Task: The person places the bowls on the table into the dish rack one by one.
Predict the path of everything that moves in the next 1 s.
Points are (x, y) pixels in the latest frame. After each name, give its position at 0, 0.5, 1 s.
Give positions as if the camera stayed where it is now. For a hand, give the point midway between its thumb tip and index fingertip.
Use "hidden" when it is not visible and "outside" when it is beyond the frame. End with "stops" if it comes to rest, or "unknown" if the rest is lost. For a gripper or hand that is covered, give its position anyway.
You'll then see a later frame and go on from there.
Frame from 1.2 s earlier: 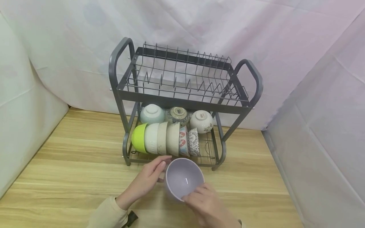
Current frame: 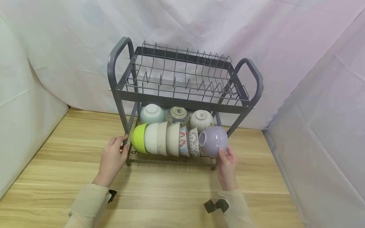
right hand: (221, 145) (214, 145) (211, 146)

